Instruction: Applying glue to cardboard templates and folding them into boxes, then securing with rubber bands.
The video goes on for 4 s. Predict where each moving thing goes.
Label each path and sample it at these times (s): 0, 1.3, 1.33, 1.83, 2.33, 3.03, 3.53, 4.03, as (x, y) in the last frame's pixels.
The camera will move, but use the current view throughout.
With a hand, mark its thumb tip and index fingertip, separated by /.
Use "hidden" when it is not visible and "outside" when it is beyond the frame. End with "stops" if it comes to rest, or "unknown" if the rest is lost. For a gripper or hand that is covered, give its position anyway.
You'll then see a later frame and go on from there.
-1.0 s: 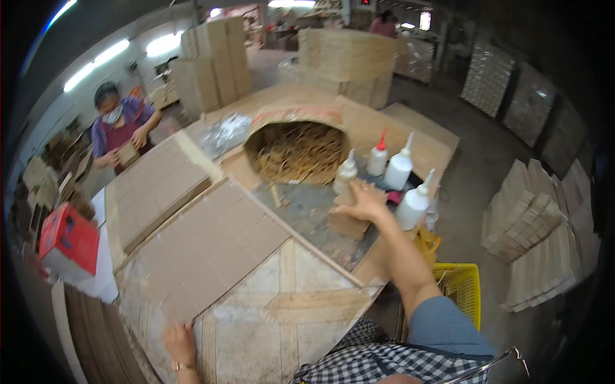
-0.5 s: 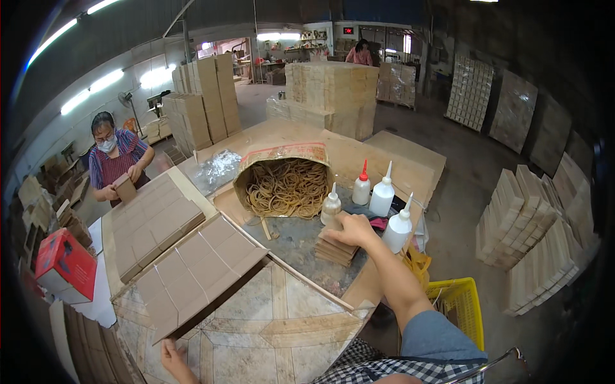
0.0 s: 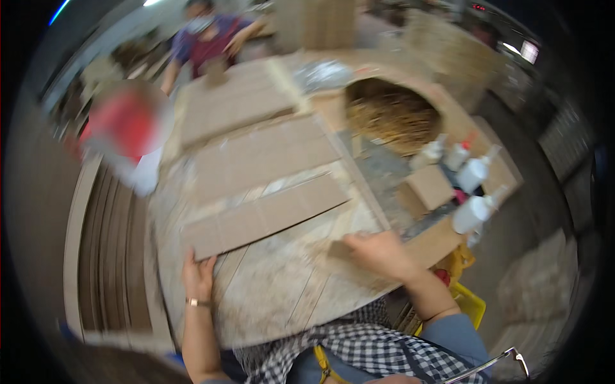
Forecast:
long creased cardboard box template: (266, 215) (263, 318) (261, 319) (264, 319) (263, 318) (292, 310) (315, 279) (317, 264)
small square cardboard panel: (346, 256) (233, 310) (232, 310) (233, 306) (230, 305) (262, 300) (292, 262) (292, 248)
left hand: (190, 248)/(199, 241) (242, 347)/(219, 336) (245, 345)/(218, 334) (245, 347)/(217, 328) (242, 346)/(216, 325) (251, 335)/(240, 301) (280, 293)/(269, 258) (285, 278)/(272, 244)
right hand: (354, 258)/(351, 247) (250, 307)/(239, 306) (249, 305)/(238, 304) (244, 301)/(236, 297) (239, 303)/(237, 297) (374, 318)/(380, 327) (356, 288)/(356, 279) (338, 272)/(337, 237)

